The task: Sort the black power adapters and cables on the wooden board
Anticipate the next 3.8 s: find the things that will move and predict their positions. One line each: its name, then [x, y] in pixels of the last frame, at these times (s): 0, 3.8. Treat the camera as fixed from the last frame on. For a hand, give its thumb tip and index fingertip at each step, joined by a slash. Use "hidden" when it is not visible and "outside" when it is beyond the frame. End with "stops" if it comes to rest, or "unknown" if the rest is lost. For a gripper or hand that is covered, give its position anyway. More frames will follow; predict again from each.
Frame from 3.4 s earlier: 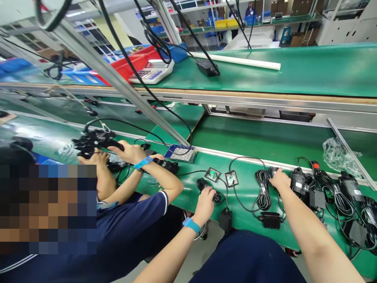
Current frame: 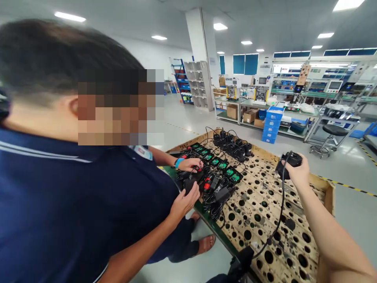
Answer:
black pump-like unit with cord: [289, 165] [255, 155]
right hand: [283, 161]/[296, 154] [256, 157]/[255, 147]

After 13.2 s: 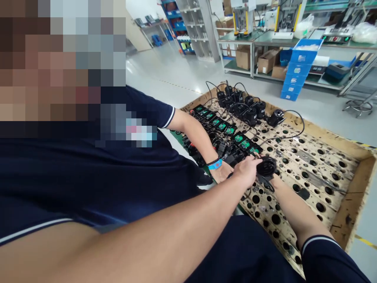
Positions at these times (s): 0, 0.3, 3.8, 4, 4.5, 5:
coiled black cable with adapter: [265, 167] [249, 168] [254, 184] [254, 184] hidden hidden
left hand: [263, 162]/[262, 161] [249, 169]/[249, 162] [238, 185]/[254, 194] [241, 184]/[252, 196] unknown

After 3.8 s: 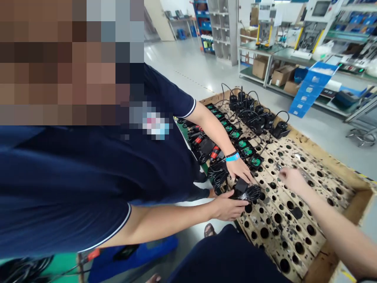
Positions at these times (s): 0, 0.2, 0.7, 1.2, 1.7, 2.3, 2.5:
right hand: [279, 175]/[279, 179] [266, 220]/[269, 226] unknown

